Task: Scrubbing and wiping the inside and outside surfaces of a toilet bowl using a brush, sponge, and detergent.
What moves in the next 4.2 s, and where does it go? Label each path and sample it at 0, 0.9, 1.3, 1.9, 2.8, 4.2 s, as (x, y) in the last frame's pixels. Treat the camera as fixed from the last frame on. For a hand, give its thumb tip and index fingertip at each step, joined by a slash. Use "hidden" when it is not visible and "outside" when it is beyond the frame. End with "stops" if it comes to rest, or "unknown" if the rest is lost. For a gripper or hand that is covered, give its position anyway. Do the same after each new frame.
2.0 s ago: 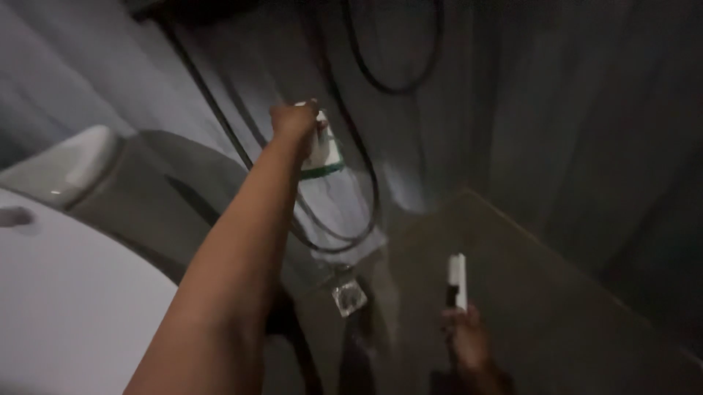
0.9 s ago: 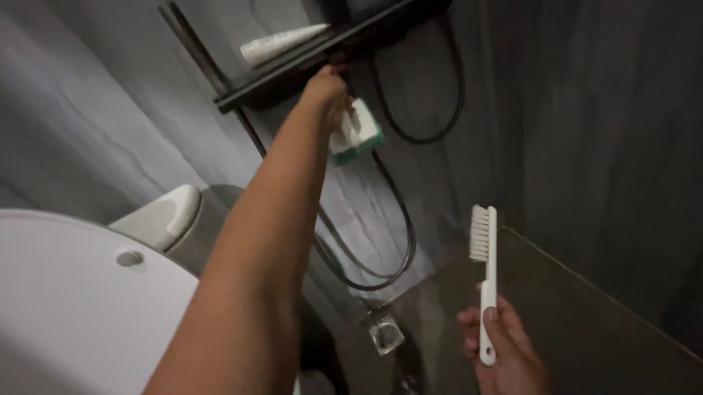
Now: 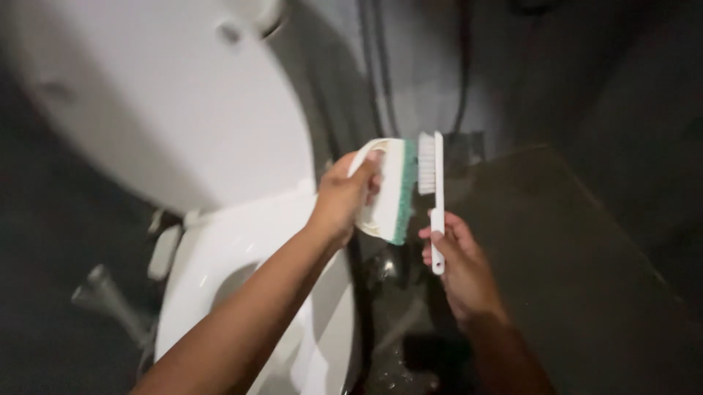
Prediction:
green scouring sponge with white handle: (387, 190) (347, 232) (325, 234) (214, 323) (243, 364) (219, 337)
small white hand brush: (436, 201) (481, 332) (475, 355) stops
green dish detergent bottle: hidden (472, 383) (474, 385) (451, 328) (320, 386) (401, 307)
left hand: (376, 153)/(383, 162) (318, 206)/(332, 208) (287, 207)/(306, 214) (199, 318)/(219, 306) (220, 342)/(247, 336) (212, 322)/(222, 310)
right hand: (442, 234)/(437, 217) (480, 327)/(481, 321) outside/(469, 383) (449, 323)/(456, 316) (238, 353)/(274, 347) (403, 289)/(404, 274)

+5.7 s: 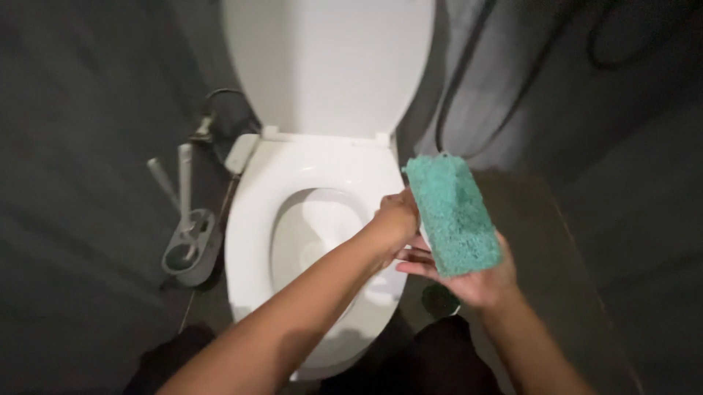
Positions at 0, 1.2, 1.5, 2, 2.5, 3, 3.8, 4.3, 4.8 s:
green scouring sponge with white handle: (453, 216) (306, 141) (300, 131) (294, 131) (261, 187) (268, 260) (257, 317) (354, 341) (394, 275)
left hand: (416, 188)/(433, 193) (147, 188)/(159, 180) (153, 187)/(164, 180) (161, 187)/(173, 182) (155, 189)/(165, 183) (139, 198)/(149, 189) (184, 213)/(189, 208) (250, 229)/(244, 216) (239, 215)/(238, 206)
right hand: (473, 210)/(421, 208) (283, 150)/(308, 126) (287, 147)/(301, 127) (282, 144)/(298, 129) (245, 197)/(273, 166) (255, 266)/(274, 238) (253, 335)/(268, 306) (356, 332)/(376, 304) (388, 280)/(412, 258)

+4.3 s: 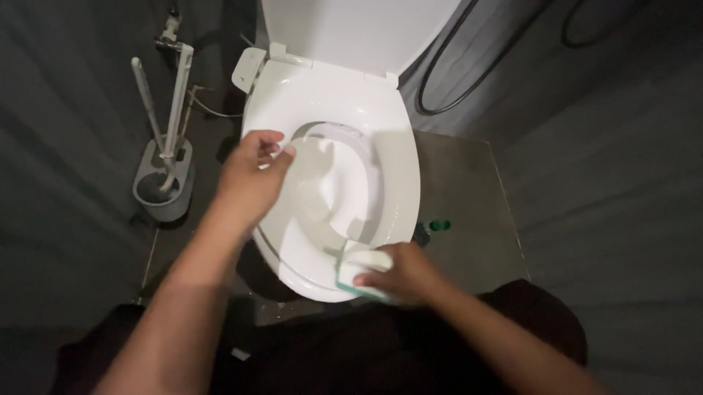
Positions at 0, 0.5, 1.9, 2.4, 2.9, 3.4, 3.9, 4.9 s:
green scouring sponge with white handle: (365, 271) (397, 218) (355, 107) (320, 106) (335, 87) (289, 154) (340, 204) (402, 221)
left hand: (295, 155)/(283, 141) (287, 138)/(280, 129) (269, 121)/(263, 115) (264, 119)/(258, 110) (243, 114)/(239, 108) (230, 106)/(225, 100) (229, 100)/(225, 94) (365, 316)/(370, 265)
right hand: (370, 263)/(385, 240) (393, 221)/(413, 205) (343, 105)/(355, 107) (324, 94)/(336, 91) (322, 98)/(330, 92) (285, 155)/(303, 142) (324, 204)/(335, 186) (404, 219)/(413, 206)

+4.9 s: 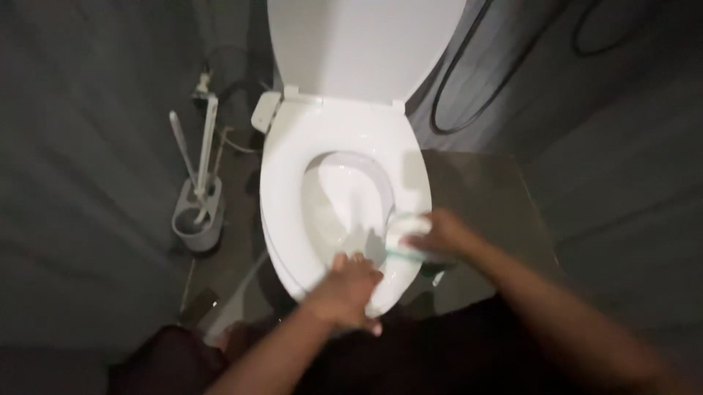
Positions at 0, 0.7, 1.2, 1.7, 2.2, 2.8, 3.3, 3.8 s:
green scouring sponge with white handle: (409, 238) (451, 207) (407, 182) (402, 172) (337, 161) (288, 143) (282, 186) (339, 238)
white toilet seat: (346, 206) (414, 90) (382, 35) outside (383, 29) stops
left hand: (372, 332)/(376, 281) (431, 62)/(422, 48) unknown
right hand: (410, 235)/(420, 223) (450, 187)/(448, 185) (401, 169)/(406, 164) (401, 146)/(410, 159) (331, 147)/(342, 140) (268, 135)/(287, 123) (265, 171)/(271, 165) (327, 235)/(340, 231)

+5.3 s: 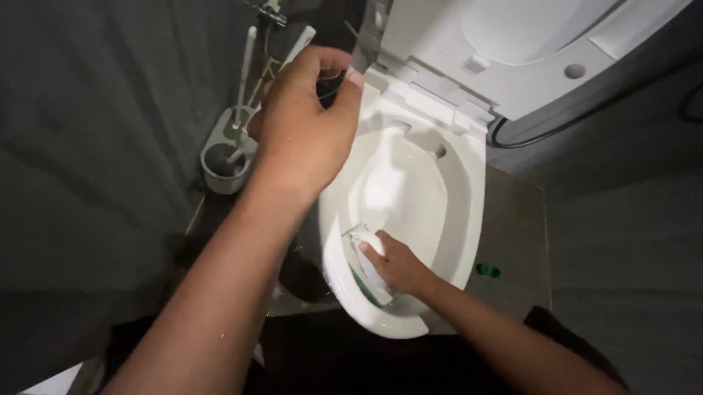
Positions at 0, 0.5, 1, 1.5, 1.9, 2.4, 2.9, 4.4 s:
green scouring sponge with white handle: (369, 267) (403, 280) (439, 261) (413, 274) (392, 279) (451, 241) (442, 140) (423, 136)
left hand: (356, 77)/(343, 61) (372, 103)/(363, 81) (374, 96)/(360, 74) (376, 87)/(362, 64) (389, 76)/(369, 66) (392, 92)/(367, 43) (395, 88)/(362, 42) (391, 93)/(353, 48)
right hand: (363, 242)/(376, 229) (397, 267)/(398, 258) (416, 245)/(427, 235) (390, 268)/(403, 255) (376, 263)/(391, 253) (428, 220)/(440, 228) (426, 159)/(420, 148) (440, 113)/(452, 120)

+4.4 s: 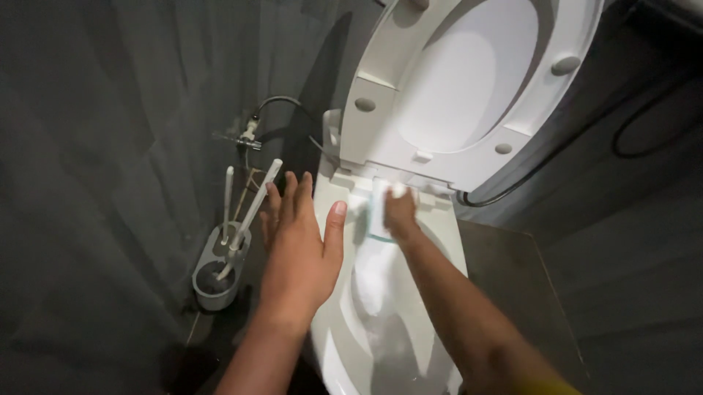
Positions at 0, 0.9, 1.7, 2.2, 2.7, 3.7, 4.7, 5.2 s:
green scouring sponge with white handle: (384, 210) (386, 96) (436, 47) outside outside (558, 3) (523, 125) (524, 124)
left hand: (340, 206)/(304, 174) (359, 219)/(311, 164) (357, 214)/(310, 167) (359, 223)/(318, 173) (358, 226)/(317, 176) (355, 223)/(315, 175) (348, 214)/(306, 174) (356, 215)/(313, 170)
right hand: (394, 189)/(406, 191) (380, 106)/(392, 96) (439, 62)/(452, 33) (454, 3)/outside outside outside (574, 117)/(544, 122) (561, 110)/(556, 112)

